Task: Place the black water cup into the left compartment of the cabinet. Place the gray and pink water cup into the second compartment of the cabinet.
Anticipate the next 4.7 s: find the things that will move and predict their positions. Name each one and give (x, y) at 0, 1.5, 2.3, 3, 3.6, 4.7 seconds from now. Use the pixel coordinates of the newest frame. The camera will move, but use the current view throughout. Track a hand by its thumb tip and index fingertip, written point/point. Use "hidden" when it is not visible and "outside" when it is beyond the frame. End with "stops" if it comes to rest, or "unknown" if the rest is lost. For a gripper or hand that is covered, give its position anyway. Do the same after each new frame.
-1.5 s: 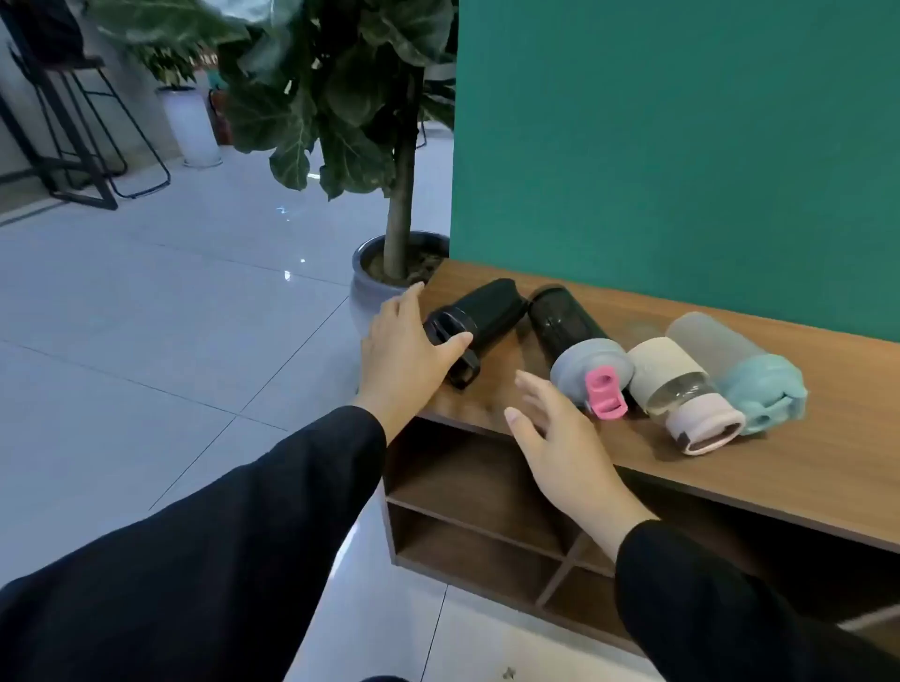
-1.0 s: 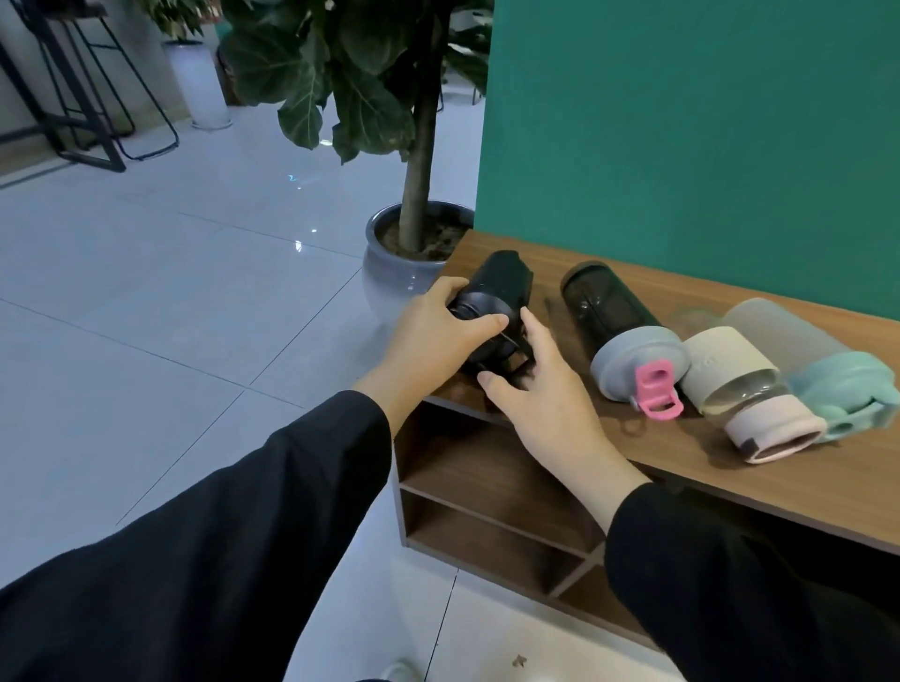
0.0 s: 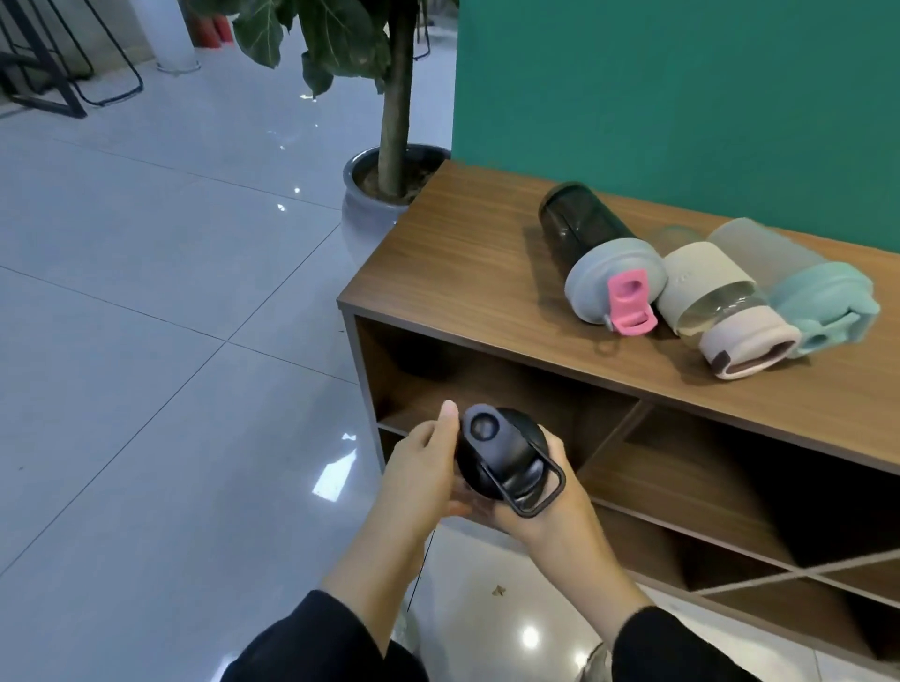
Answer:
black water bottle: (501, 456) (445, 389) stops
dark shaker with gray and pink lid: (599, 256) (599, 256) (585, 246) (608, 196) (558, 506) (537, 412)
left hand: (449, 405)/(471, 429) (406, 417)/(407, 398) (462, 423)/(484, 449) (467, 411)/(494, 449) (503, 421)/(528, 461) (500, 446)/(495, 445)
right hand: (475, 505)/(504, 430) (467, 453)/(461, 463) (566, 297)/(625, 249) (597, 285)/(667, 180) (605, 540)/(600, 502) (507, 427)/(542, 406)

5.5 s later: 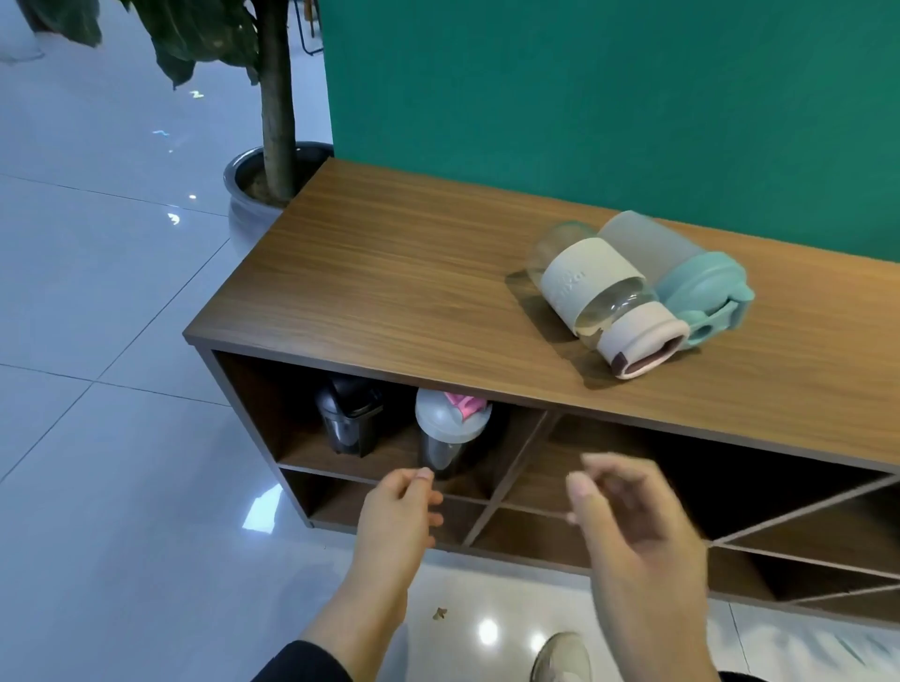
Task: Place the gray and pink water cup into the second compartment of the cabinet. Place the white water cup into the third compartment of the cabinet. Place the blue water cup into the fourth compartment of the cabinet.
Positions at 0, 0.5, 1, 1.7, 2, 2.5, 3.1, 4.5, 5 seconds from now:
glass bottle with white sleeve: (600, 295) (604, 291) (630, 331) (636, 617) (622, 553) (582, 465) (571, 454) stops
frosted shaker with blue lid: (675, 274) (675, 274) (675, 274) (675, 274) (675, 274) (675, 274) (675, 274) (779, 454) (668, 613)
left hand: (422, 472)/(435, 472) (443, 497)/(466, 509) (447, 491)/(468, 506) (576, 558)/(593, 568) (535, 516)/(527, 526) (524, 525)/(531, 531) (528, 524)/(532, 529) (514, 489)/(571, 535) (621, 552)/(632, 558)
right hand: (569, 479)/(575, 460) (614, 319)/(643, 327) (657, 379)/(724, 352) outside/(724, 589) (629, 565)/(689, 526) (568, 475)/(606, 427) (587, 481)/(622, 441) (884, 590)/outside outside/(801, 581)

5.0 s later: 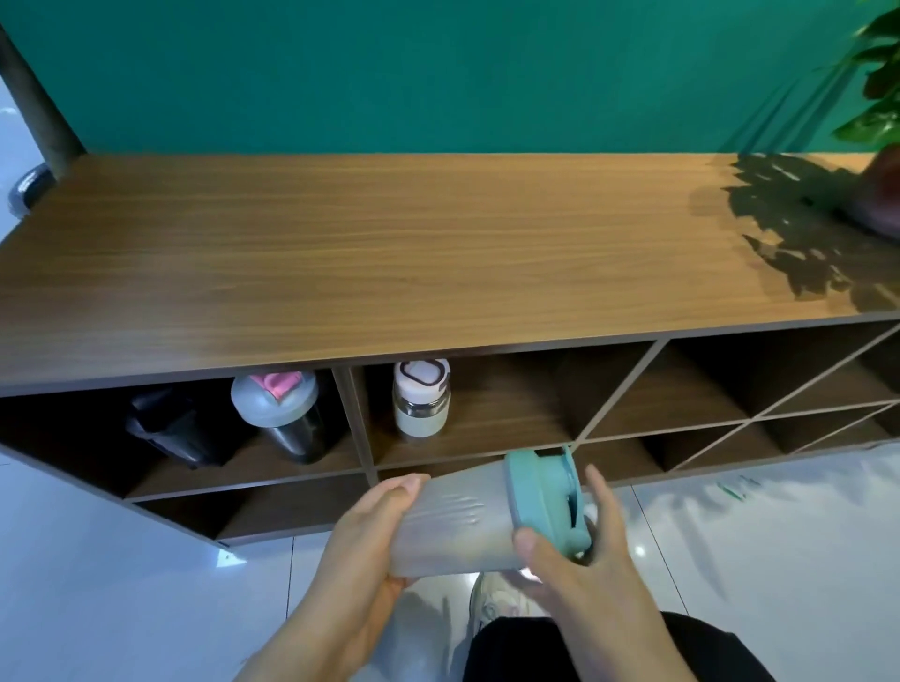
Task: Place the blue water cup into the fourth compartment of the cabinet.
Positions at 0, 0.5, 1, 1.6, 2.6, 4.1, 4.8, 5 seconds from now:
frosted shaker with blue lid: (488, 518) (526, 415) (521, 387) (524, 388) (534, 388) (529, 385) stops
left hand: (421, 479)/(441, 481) (434, 489)/(443, 492) (482, 458)/(481, 434) (525, 428)/(500, 382) (526, 418)/(507, 378) (504, 422)/(497, 389) (515, 419)/(500, 372) (517, 418)/(500, 371)
right hand: (505, 574)/(568, 455) (503, 432)/(554, 378) (493, 401)/(541, 357) (513, 430)/(538, 383) (517, 417)/(555, 393) (539, 413)/(547, 383) (538, 414)/(547, 389) (537, 416)/(549, 393)

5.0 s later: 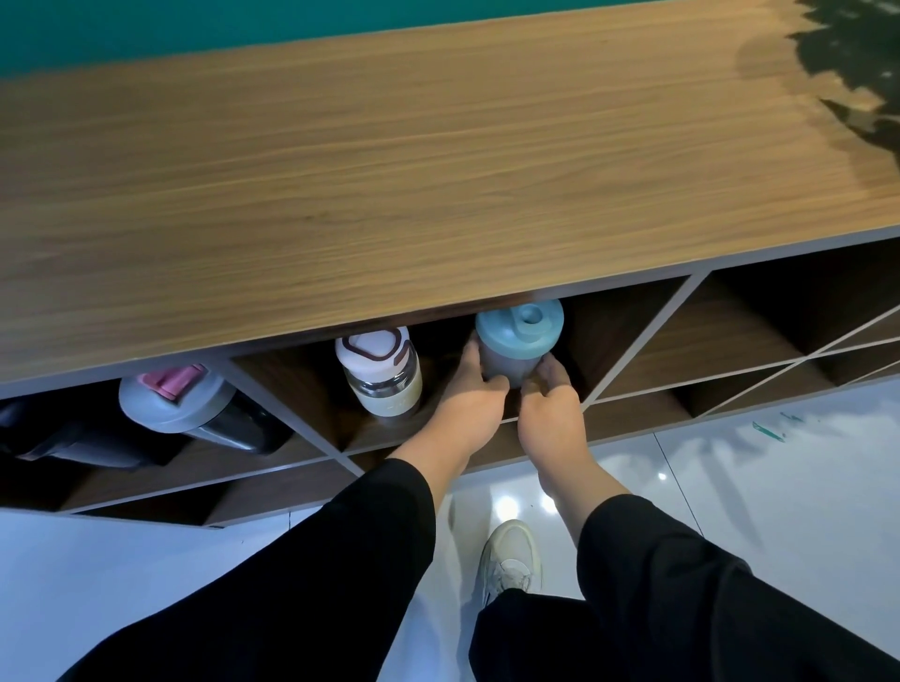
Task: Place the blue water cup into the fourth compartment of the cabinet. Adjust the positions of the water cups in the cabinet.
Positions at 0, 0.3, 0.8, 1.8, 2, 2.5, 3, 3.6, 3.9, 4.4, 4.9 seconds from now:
black water bottle: (73, 436) (73, 436) (73, 436) (73, 436) (73, 436) (73, 436) (73, 436) (73, 436) (73, 436) (88, 425) (90, 427)
left hand: (504, 387)/(483, 328) (433, 454)/(432, 424) (387, 422)/(372, 373) (263, 504)/(284, 492) (162, 486)/(163, 456) (207, 446)/(203, 402) (208, 446)/(200, 397) (208, 463)/(197, 396) (145, 502)/(157, 491) (86, 493)/(64, 442) (75, 491)/(78, 440)
right hand: (530, 383)/(546, 351) (482, 404)/(471, 390) (420, 397)/(425, 368) (357, 483)/(365, 520) (246, 543)/(258, 500) (207, 473)/(250, 395) (223, 468)/(267, 407) (248, 450)/(281, 392) (214, 509)/(216, 479) (136, 448)/(165, 393) (93, 461)/(157, 403)

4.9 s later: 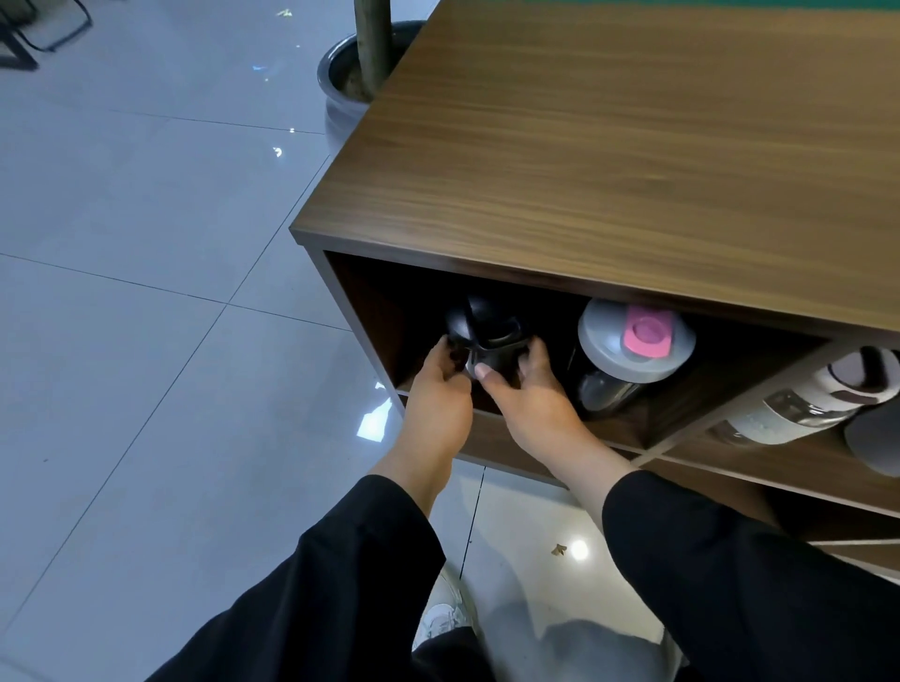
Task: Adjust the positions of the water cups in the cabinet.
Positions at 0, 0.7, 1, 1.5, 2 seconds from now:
left hand: (460, 384)/(458, 340) (456, 375)/(451, 337) (467, 370)/(459, 326) (452, 374)/(467, 335) (446, 367)/(447, 338)
right hand: (479, 365)/(516, 333) (495, 361)/(517, 335) (485, 376)/(536, 336) (494, 380)/(520, 341) (500, 385)/(532, 341)

